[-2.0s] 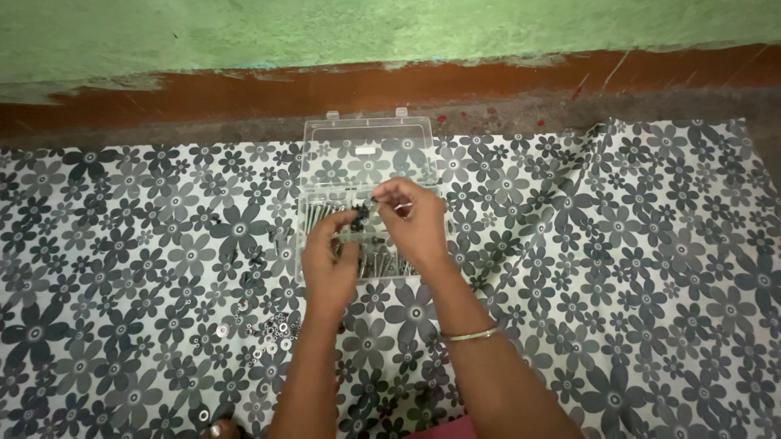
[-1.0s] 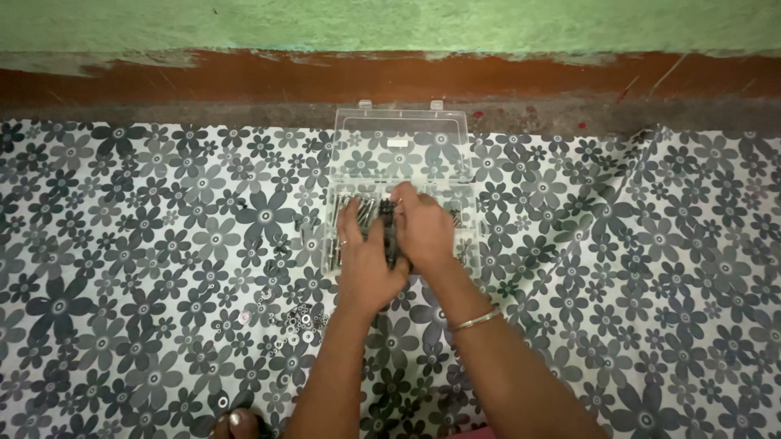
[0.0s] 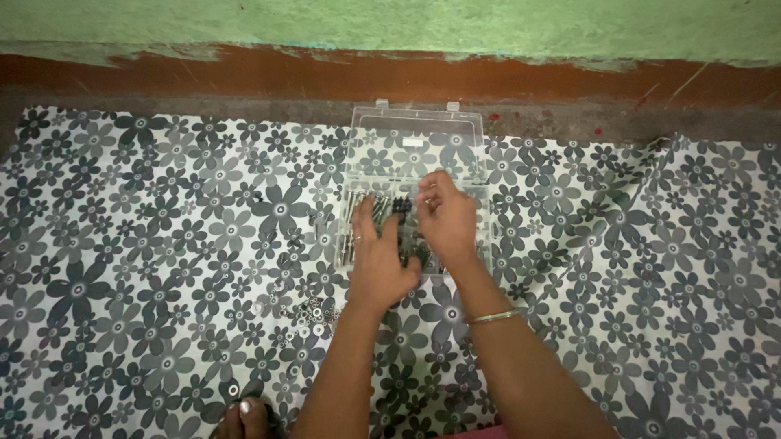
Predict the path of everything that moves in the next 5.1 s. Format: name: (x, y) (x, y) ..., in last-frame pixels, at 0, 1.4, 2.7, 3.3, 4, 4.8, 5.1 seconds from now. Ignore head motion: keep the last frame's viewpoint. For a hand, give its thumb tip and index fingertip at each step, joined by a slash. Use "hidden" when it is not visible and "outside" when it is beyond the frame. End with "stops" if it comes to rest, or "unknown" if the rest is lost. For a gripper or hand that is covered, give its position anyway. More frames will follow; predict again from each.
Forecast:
small black screw: hidden hidden hidden (367, 205) (416, 207) (421, 201) (423, 199)
left hand: (410, 259)/(394, 217) (253, 206)/(258, 194) (259, 222)/(224, 199) (361, 223)/(358, 207) (408, 217)/(407, 203) (415, 212)/(417, 200) (418, 211)/(421, 199)
right hand: (421, 198)/(423, 183) (287, 229)/(281, 217) (312, 204)/(310, 201) (382, 205)/(375, 204) (425, 211)/(417, 214) (430, 206)/(420, 211) (429, 205)/(420, 212)

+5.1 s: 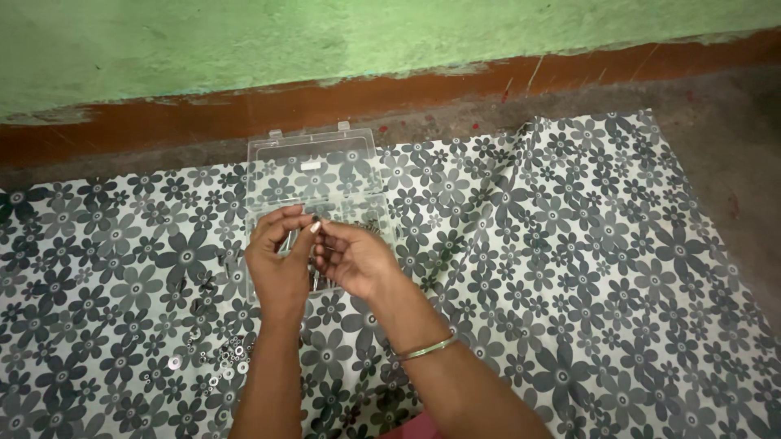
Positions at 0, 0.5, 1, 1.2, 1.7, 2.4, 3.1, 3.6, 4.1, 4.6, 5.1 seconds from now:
small black screw: hidden hidden hidden hidden hidden hidden hidden hidden hidden (241, 264) (312, 237)
left hand: (310, 231)/(309, 219) (309, 231)/(308, 218) (301, 253)/(307, 233) (303, 265)/(302, 238) (313, 263)/(298, 232) (315, 268)/(300, 237) (312, 271)/(298, 240) (194, 303)/(189, 293) (179, 323)/(177, 304) (230, 271)/(236, 260) (299, 251)/(306, 235)
right hand: (327, 222)/(320, 230) (329, 220)/(322, 226) (334, 222)/(331, 222) (331, 225)/(331, 220) (322, 233)/(321, 231) (320, 233)/(320, 234) (315, 233)/(313, 228) (230, 281)/(229, 281) (220, 293)/(212, 281) (246, 266)/(247, 259) (319, 241)/(318, 233)

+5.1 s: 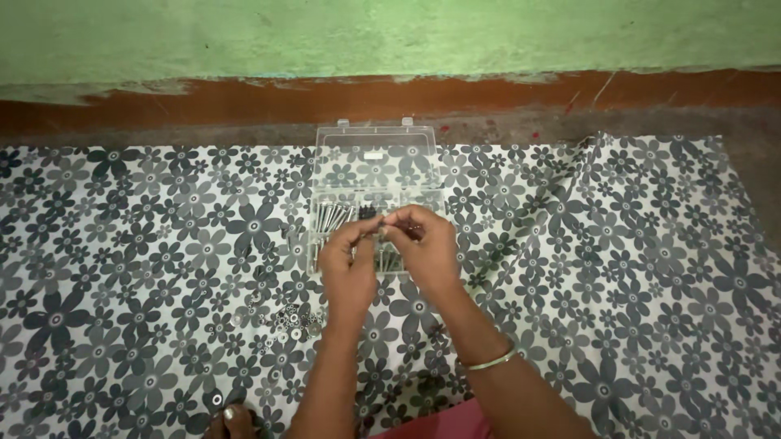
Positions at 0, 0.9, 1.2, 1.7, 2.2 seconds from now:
small black screw: (381, 223) (384, 207) stops
left hand: (368, 235)/(376, 220) (371, 233)/(382, 207) stops
right hand: (385, 229)/(385, 221) (388, 213)/(391, 207) stops

